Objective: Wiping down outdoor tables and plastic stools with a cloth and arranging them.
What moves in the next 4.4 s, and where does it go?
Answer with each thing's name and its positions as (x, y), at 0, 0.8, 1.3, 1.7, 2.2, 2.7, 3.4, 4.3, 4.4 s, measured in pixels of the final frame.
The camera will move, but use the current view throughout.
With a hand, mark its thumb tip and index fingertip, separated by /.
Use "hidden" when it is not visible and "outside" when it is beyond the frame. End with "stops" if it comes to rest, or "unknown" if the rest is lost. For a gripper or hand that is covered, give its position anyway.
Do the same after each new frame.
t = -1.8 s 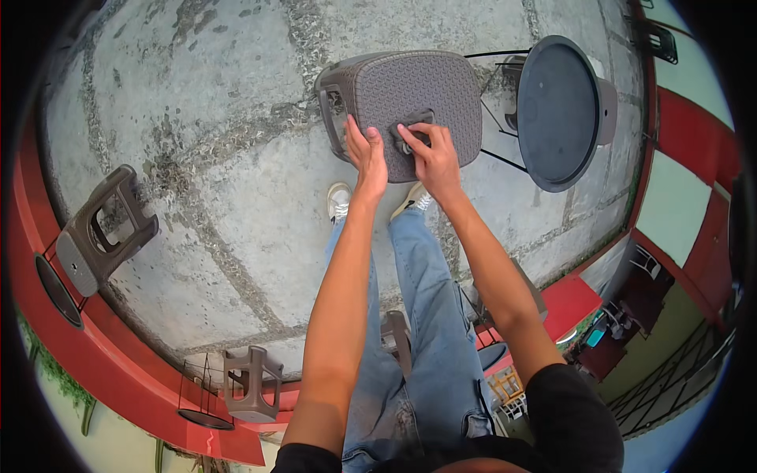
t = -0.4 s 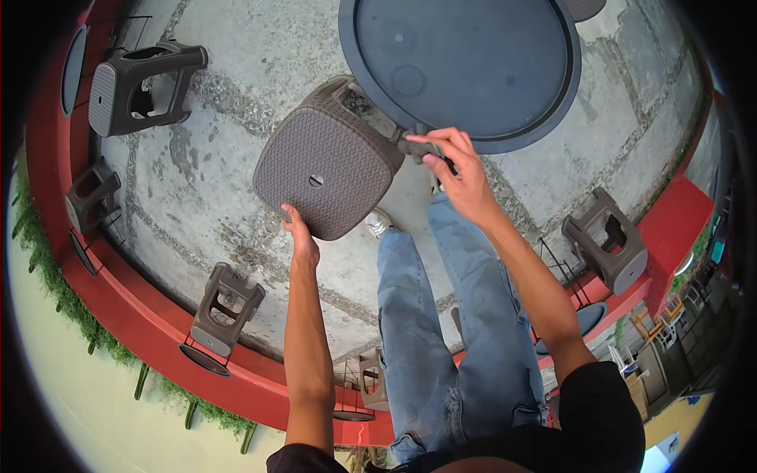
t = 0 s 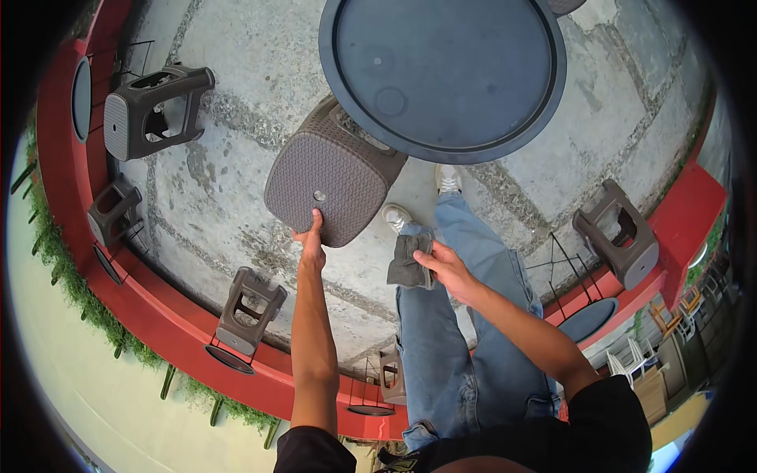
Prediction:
dark grey cloth: (410, 261) (500, 17) (499, 2) (365, 7) outside (475, 135) (357, 27) outside outside
left hand: (317, 209)/(296, 220) (392, 179)/(346, 146) (479, 128)/(415, 67) (478, 138)/(415, 77) (481, 132)/(414, 69) (476, 64)/(423, 58) (472, 33)/(449, 68) (453, 61)/(424, 60) (458, 69)/(427, 61)
right hand: (416, 252)/(406, 248) (489, 51)/(491, 15) (482, 24)/outside (360, 46)/(349, 27) (513, 16)/outside (486, 141)/(486, 130) (361, 58)/(345, 28) (487, 25)/outside (469, 15)/outside

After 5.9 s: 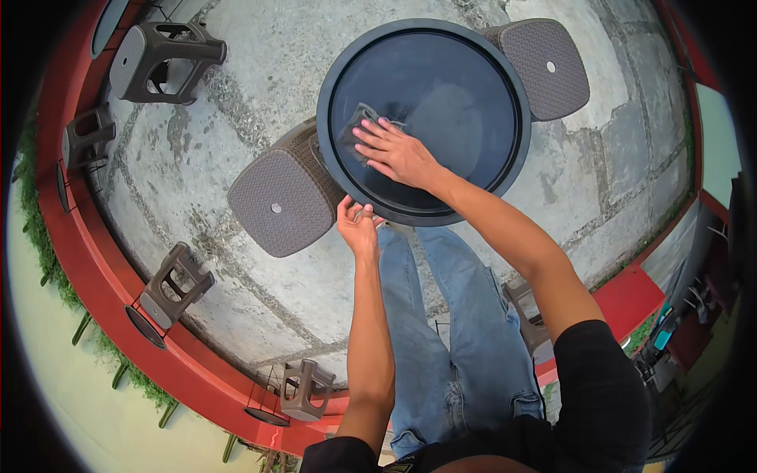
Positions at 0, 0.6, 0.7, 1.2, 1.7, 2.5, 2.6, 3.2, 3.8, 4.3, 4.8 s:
dark grey cloth: (364, 130) (402, 129) (393, 186) (418, 188) (431, 194) (567, 131) (574, 90) (565, 108) (506, 42) (525, 96) (525, 109)
left hand: (369, 205)/(353, 193) (361, 208)/(346, 197) (363, 207)/(347, 197) (358, 210)/(344, 200) (366, 201)/(352, 191) (516, 200)/(519, 183) (552, 167)/(554, 140) (533, 135)/(528, 89) (551, 135)/(532, 87) (551, 161)/(544, 128) (510, 75)/(507, 31)
right hand: (376, 158)/(364, 141) (409, 167)/(398, 142) (410, 196)/(392, 180) (438, 199)/(423, 188) (441, 201)/(435, 196) (579, 111)/(568, 111) (576, 81)/(573, 80) (570, 130)/(560, 98) (525, 63)/(506, 40) (538, 119)/(517, 103) (542, 135)/(524, 118)

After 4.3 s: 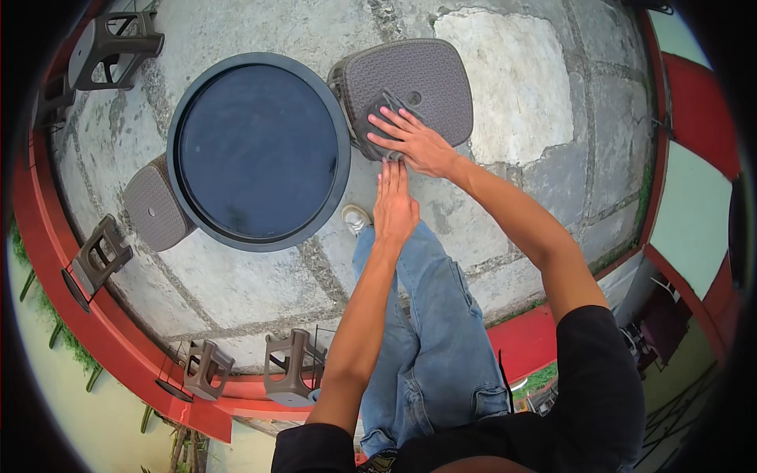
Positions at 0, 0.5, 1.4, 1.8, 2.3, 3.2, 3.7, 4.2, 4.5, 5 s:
dark grey cloth: (386, 125) (386, 139) (429, 152) (455, 149) (458, 60) (369, 78) (384, 155) (438, 182) (446, 268) (267, 362)
left hand: (407, 200)/(401, 163) (383, 99)/(388, 49) (372, 113)/(385, 57) (368, 110)/(383, 54) (380, 116)/(393, 60) (442, 195)/(426, 146) (443, 197)/(433, 162) (479, 244)/(481, 215) (366, 294)/(361, 270) (244, 388)/(240, 365)
right hand: (401, 151)/(368, 133) (405, 169)/(378, 149) (407, 184)/(417, 146) (436, 154)/(459, 149) (446, 59)/(442, 46) (375, 80)/(362, 74) (400, 176)/(395, 171) (447, 186)/(445, 184) (448, 260)/(442, 251) (269, 366)/(273, 359)

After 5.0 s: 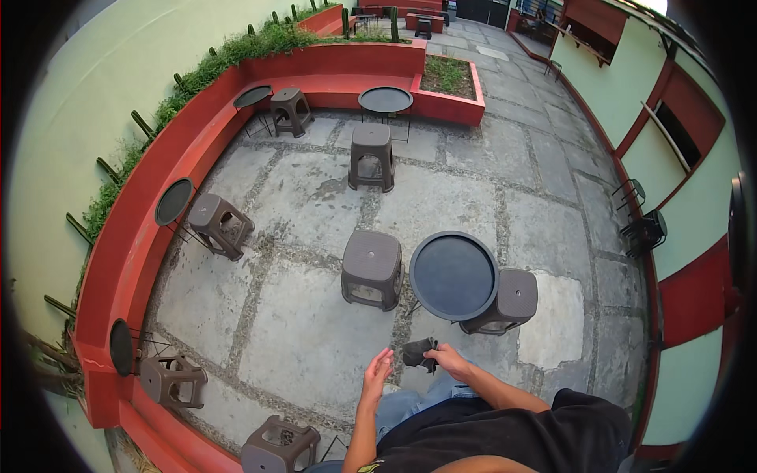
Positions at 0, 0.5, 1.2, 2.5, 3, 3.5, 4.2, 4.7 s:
dark grey cloth: (419, 352) (310, 364) (197, 277) (291, 128) (329, 124) (353, 136) (374, 140) (379, 137)
left hand: (388, 359)/(390, 349) (291, 356)/(301, 359) (184, 272)/(190, 281) (294, 116)/(293, 125) (341, 113)/(341, 120) (354, 134)/(355, 135) (355, 160)/(348, 141) (355, 158)/(348, 140)
right hand: (424, 351)/(422, 354) (312, 360)/(309, 358) (205, 267)/(201, 271) (293, 124)/(297, 134) (332, 118)/(332, 128) (353, 133)/(354, 138) (375, 147)/(375, 137) (381, 141)/(386, 129)

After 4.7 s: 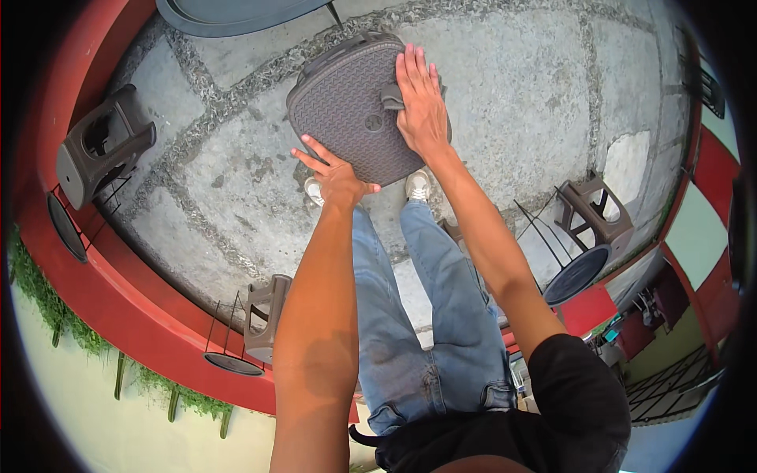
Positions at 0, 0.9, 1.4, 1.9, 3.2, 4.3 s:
dark grey cloth: (402, 95) (461, 160) (441, 77) (466, 137) (359, 168) (323, 136)
left hand: (378, 184)/(301, 139) (377, 183)/(299, 137) (369, 185)/(295, 137) (348, 200)/(290, 141) (316, 143)/(351, 57) (305, 97)/(352, 29)
right hand: (410, 100)/(401, 52) (473, 155)/(463, 133) (444, 74)/(445, 69) (476, 141)/(465, 139) (346, 189)/(352, 148) (324, 149)/(336, 125)

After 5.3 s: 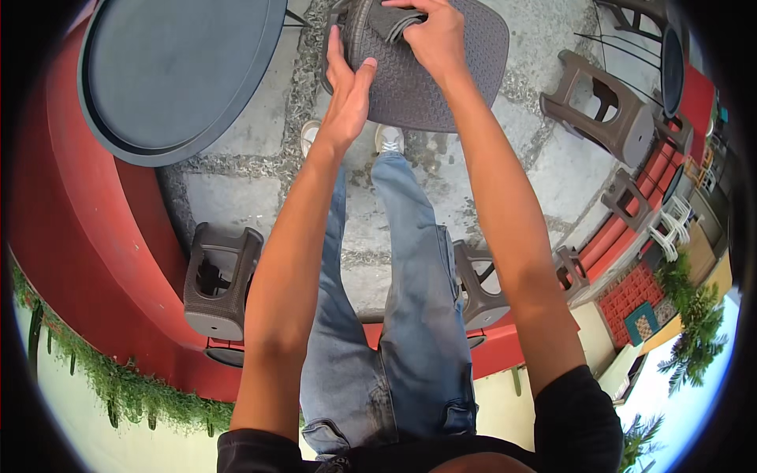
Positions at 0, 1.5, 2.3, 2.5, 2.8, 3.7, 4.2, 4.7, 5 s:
dark grey cloth: (395, 19) (468, 28) (511, 23) (466, 112) (364, 256) (390, 216) (328, 61) outside (340, 59)
left hand: (379, 67)/(341, 34) (367, 112)/(342, 99) (357, 109)/(333, 96) (346, 109)/(326, 97) (349, 107)/(326, 95) (375, 209)/(384, 207) (351, 71)/(348, 61) outside (352, 74)/(351, 60)
right hand: (411, 22)/(401, 2) (481, 36)/(469, 22) (532, 45)/(519, 6) (467, 140)/(481, 96) (375, 255)/(351, 238) (418, 239)/(415, 196) (519, 57)/(508, 48) (510, 55)/(491, 52) (512, 60)/(501, 59)

